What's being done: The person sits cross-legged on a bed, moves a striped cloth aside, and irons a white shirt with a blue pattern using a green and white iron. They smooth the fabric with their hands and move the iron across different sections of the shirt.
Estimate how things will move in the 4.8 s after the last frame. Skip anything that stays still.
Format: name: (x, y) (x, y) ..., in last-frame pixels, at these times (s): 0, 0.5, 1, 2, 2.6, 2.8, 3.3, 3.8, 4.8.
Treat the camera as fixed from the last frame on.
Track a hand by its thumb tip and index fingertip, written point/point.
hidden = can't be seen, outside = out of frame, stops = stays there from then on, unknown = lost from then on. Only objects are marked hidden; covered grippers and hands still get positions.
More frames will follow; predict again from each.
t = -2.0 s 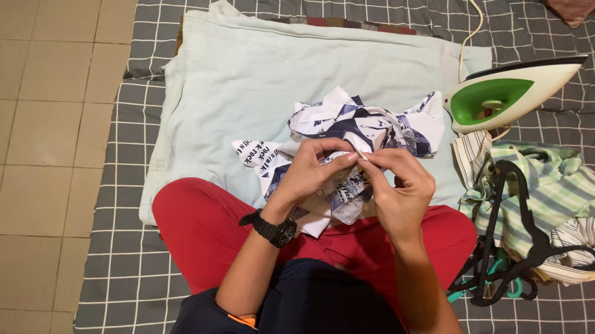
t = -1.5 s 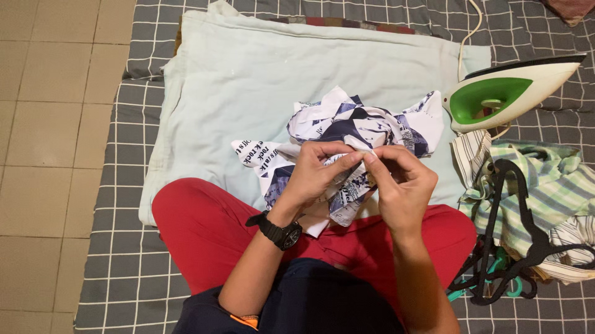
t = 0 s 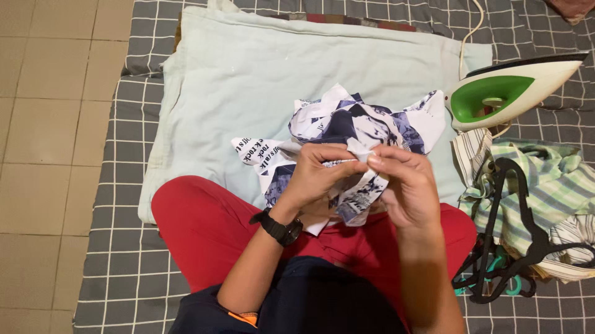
white shirt with blue pattern: (348, 139) (346, 141) (348, 141) (349, 139) (346, 153) (355, 160) (332, 146) (321, 169) (335, 184)
left hand: (360, 166)/(361, 166) (348, 165)/(354, 163) (357, 171)/(362, 166) (341, 143)/(344, 148) (347, 210)/(346, 162) (318, 197)/(323, 167) (280, 145)/(265, 114) (313, 175)/(313, 142) (260, 118)/(255, 110)
right hand: (378, 158)/(371, 153) (353, 162)/(356, 160) (363, 160)/(366, 159) (346, 170)/(354, 147) (398, 177)/(386, 169) (440, 171)/(431, 168) (391, 165)/(414, 129) (364, 180)/(359, 173) (420, 155)/(423, 150)

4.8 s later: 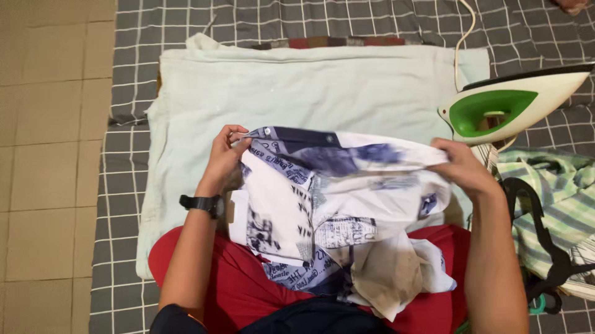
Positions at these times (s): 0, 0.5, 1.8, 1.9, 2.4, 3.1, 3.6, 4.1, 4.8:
white shirt with blue pattern: (339, 209) (317, 193) (325, 225) (325, 224) (311, 198) (313, 203) (316, 211) stops
left hand: (255, 145)/(250, 135) (210, 108)/(194, 86) (246, 161)/(239, 162) (233, 154)/(232, 149) (165, 129)/(156, 121) (274, 239)/(299, 215) (279, 217)/(283, 195) (254, 146)/(245, 143) (332, 202)/(339, 173)
right hand: (429, 172)/(432, 166) (426, 131)/(437, 113) (400, 158)/(411, 155) (405, 158)/(411, 155) (433, 129)/(442, 122) (380, 227)/(392, 194) (395, 217)/(398, 212) (418, 166)/(417, 151) (485, 138)/(529, 132)

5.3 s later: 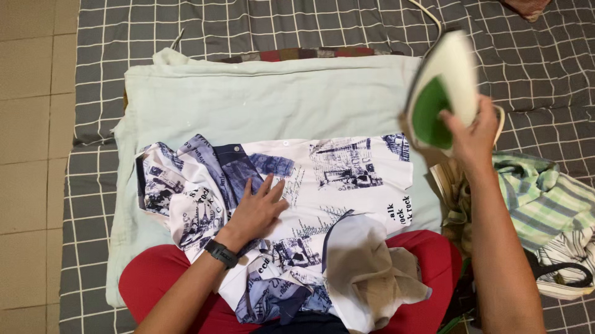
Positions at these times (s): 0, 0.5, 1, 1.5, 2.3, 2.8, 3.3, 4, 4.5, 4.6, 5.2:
white shirt with blue pattern: (293, 223) (288, 226) (288, 230) (291, 232) (293, 230) (285, 232) stops
green and white iron: (441, 95) (334, 181) (331, 178) (349, 188) (361, 175) (310, 180) (364, 169) (300, 184) (314, 183) (294, 184) (334, 179)
left hand: (282, 220)/(286, 202) (260, 154)/(246, 136) (250, 151)/(244, 150) (249, 152)/(242, 154) (303, 238)/(303, 240) (295, 247)/(308, 245) (269, 183)/(265, 165) (231, 159)/(223, 157) (229, 156)/(222, 154) (228, 157)/(223, 156) (226, 160)/(218, 158)
right hand: (444, 117)/(459, 104) (333, 181)/(326, 158) (331, 174)/(326, 151) (350, 186)/(344, 162) (367, 180)/(352, 162) (308, 196)/(298, 176) (367, 182)/(356, 162) (299, 202)/(290, 182) (312, 198)/(308, 175) (290, 201)/(284, 178) (331, 193)/(326, 169)

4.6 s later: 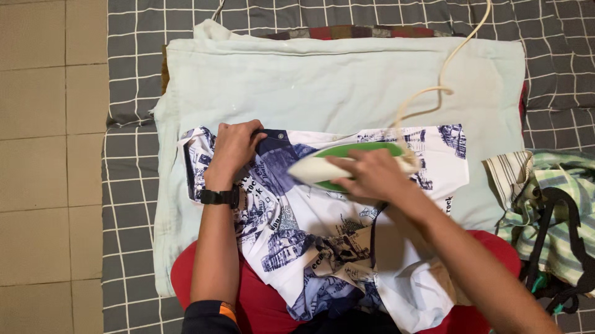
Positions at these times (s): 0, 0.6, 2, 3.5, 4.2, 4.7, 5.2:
white shirt with blue pattern: (325, 215) (323, 213) (320, 209) (303, 208) (304, 208) (299, 210) (300, 212)
green and white iron: (348, 167) (387, 163) (440, 142) (402, 152) (410, 157) (377, 135) (410, 152)
left hand: (266, 134)/(260, 133) (261, 137)/(253, 134) (240, 140)/(234, 137) (308, 141)/(300, 132) (301, 134)/(293, 139) (294, 138)/(279, 141) (286, 136)/(273, 138)
right hand: (333, 184)/(327, 159) (375, 177)/(370, 152) (435, 155)/(429, 135) (396, 146)/(401, 122) (403, 149)/(407, 126) (368, 129)/(367, 106) (400, 147)/(399, 122)

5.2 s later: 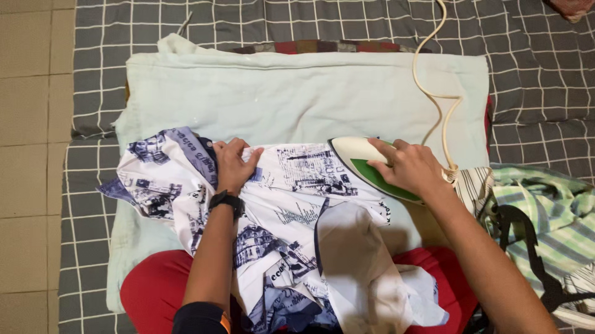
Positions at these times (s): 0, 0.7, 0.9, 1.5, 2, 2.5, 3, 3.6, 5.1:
green and white iron: (379, 168) (372, 169) (361, 164) (369, 169) (349, 161) (340, 153) (364, 176) (334, 155) (368, 175)
left hand: (260, 151)/(247, 154) (252, 147)/(244, 155) (254, 147)/(246, 157) (251, 147)/(243, 156) stops
right hand: (369, 163)/(369, 138) (360, 172)/(355, 146) (346, 160)/(346, 135) (356, 166)/(356, 141) (336, 156)/(338, 131) (327, 149)/(331, 125) (350, 172)/(352, 148) (323, 151)/(328, 127) (354, 173)/(357, 149)

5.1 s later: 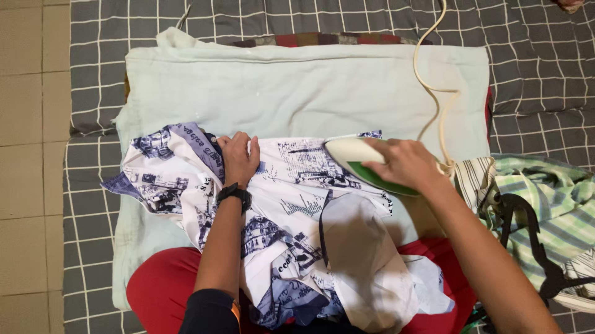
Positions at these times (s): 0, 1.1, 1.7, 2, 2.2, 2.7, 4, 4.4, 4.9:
green and white iron: (377, 165) (343, 146) (381, 167) (356, 156) (340, 144) (381, 167) (349, 146) (373, 161) (447, 109)
left hand: (256, 138)/(248, 148) (251, 137)/(247, 147) (253, 138)/(248, 147) (252, 137)/(248, 147) (252, 137)/(248, 147) (252, 137)/(248, 146) (253, 137)/(248, 146) (252, 137)/(246, 147) (304, 154)/(304, 143)
right hand: (363, 163)/(366, 139) (330, 141)/(333, 116) (372, 158)/(379, 135) (342, 150)/(346, 126) (328, 136)/(332, 112) (372, 160)/(377, 134) (337, 139)/(341, 115) (362, 154)/(369, 130) (447, 115)/(466, 107)

